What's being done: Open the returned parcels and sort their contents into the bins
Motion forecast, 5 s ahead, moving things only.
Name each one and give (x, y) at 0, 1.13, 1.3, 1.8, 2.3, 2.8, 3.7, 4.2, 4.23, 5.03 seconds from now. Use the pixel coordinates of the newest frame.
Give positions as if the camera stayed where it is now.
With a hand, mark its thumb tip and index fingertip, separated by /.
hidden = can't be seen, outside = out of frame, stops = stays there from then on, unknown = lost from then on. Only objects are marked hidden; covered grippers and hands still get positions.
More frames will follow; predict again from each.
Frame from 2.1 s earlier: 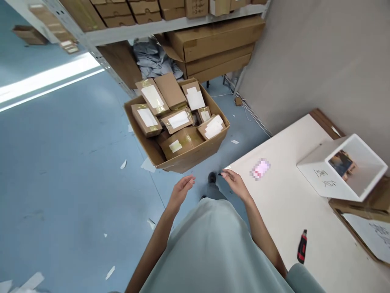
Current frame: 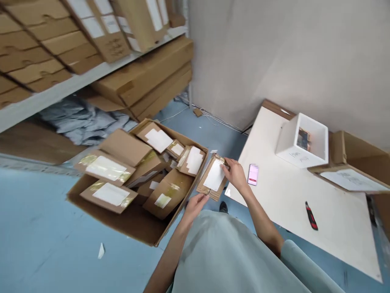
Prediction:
small cardboard parcel with white label: (213, 177) (310, 214) stops
small labelled parcel with yellow tape: (106, 168) (106, 168) (106, 168) (106, 168) (109, 170) (144, 180) (260, 196) (283, 196) (283, 197) (293, 199)
right hand: (222, 165)/(221, 159) (249, 184)/(246, 178) (224, 184)/(221, 179) (155, 191)/(155, 186) (123, 180)/(126, 180) (165, 175)/(165, 177) (272, 190)/(275, 183) (287, 187)/(287, 181) (285, 186)/(285, 180) (176, 192)/(179, 187)

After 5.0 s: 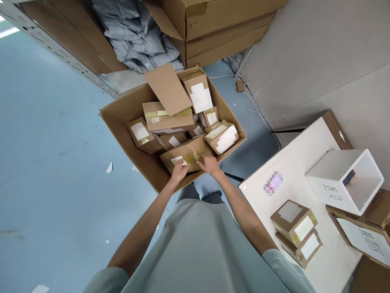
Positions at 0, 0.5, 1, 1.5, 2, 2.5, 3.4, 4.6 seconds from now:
small cardboard parcel with white label: (304, 246) (304, 246) (304, 246) (304, 246) (304, 246) (304, 246) (318, 257) (354, 263)
long taped cardboard parcel: (188, 155) (185, 155) (186, 149) (178, 143) (269, 196) (304, 248) (291, 213) (319, 220)
right hand: (197, 161)/(201, 157) (200, 165)/(199, 152) (186, 151)/(191, 153) (193, 151)/(187, 154) (379, 266)/(338, 214) outside/(359, 261) (310, 258)/(309, 257) (344, 268)/(332, 255)

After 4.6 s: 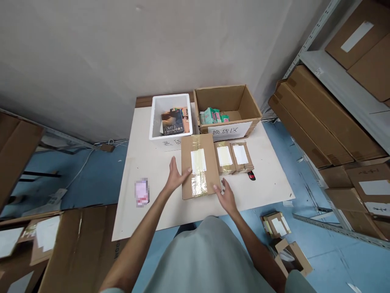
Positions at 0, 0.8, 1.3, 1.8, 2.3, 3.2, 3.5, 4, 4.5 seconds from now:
long taped cardboard parcel: (199, 165) (185, 181) (174, 200) (173, 195) (176, 193) (167, 196) (167, 200) (176, 197) (173, 194)
right hand: (216, 184)/(223, 176) (215, 183)/(219, 184) unknown

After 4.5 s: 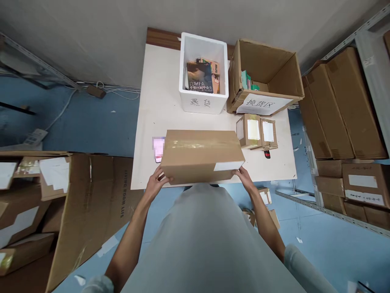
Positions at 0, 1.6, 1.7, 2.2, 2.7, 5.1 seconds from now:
long taped cardboard parcel: (202, 155) (205, 151) (201, 153) (181, 151) (186, 154) (219, 158)
red and black utility knife: (267, 154) (267, 154) (267, 154) (267, 154) (267, 154) (266, 142)
left hand: (173, 176)/(171, 167) (177, 170)/(173, 161) (173, 169)/(169, 162) (145, 170)/(143, 166) (150, 168)/(156, 167) (243, 132)/(236, 123)
right hand: (232, 170)/(230, 165) (235, 165)/(230, 166) (233, 164)/(231, 165) (203, 177)/(207, 165) (222, 172)/(221, 165) (264, 145)/(265, 142)

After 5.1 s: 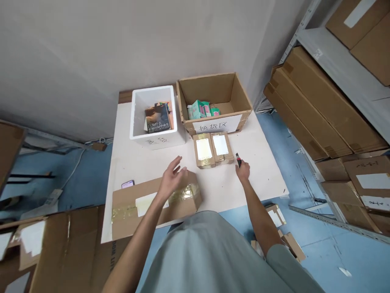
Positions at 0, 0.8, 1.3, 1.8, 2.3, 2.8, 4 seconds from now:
long taped cardboard parcel: (155, 205) (157, 202) (142, 207) (139, 207) (139, 207) (140, 207) hidden
red and black utility knife: (239, 160) (214, 180) (155, 207) (153, 207) (153, 208) (146, 209) (206, 188)
left hand: (185, 167)/(182, 157) (133, 216)/(123, 199) (121, 219)/(128, 202) stops
right hand: (238, 164)/(240, 160) (198, 189)/(204, 188) (131, 218)/(139, 205) (131, 217)/(136, 207) (134, 217)/(135, 206) (129, 214)/(130, 210) (213, 190)/(202, 185)

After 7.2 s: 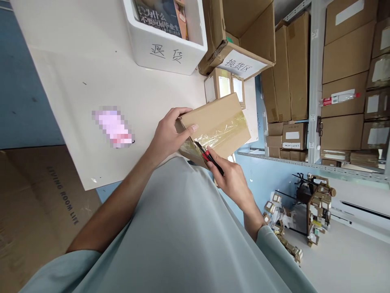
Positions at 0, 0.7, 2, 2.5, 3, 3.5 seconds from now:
red and black utility knife: (210, 159) (208, 160) (212, 165) (199, 155) (204, 162) (205, 167)
right hand: (211, 164)/(206, 147) (209, 166)/(204, 149) (216, 174)/(211, 155) (213, 169)/(203, 149) (216, 174)/(205, 153) (217, 181)/(207, 163)

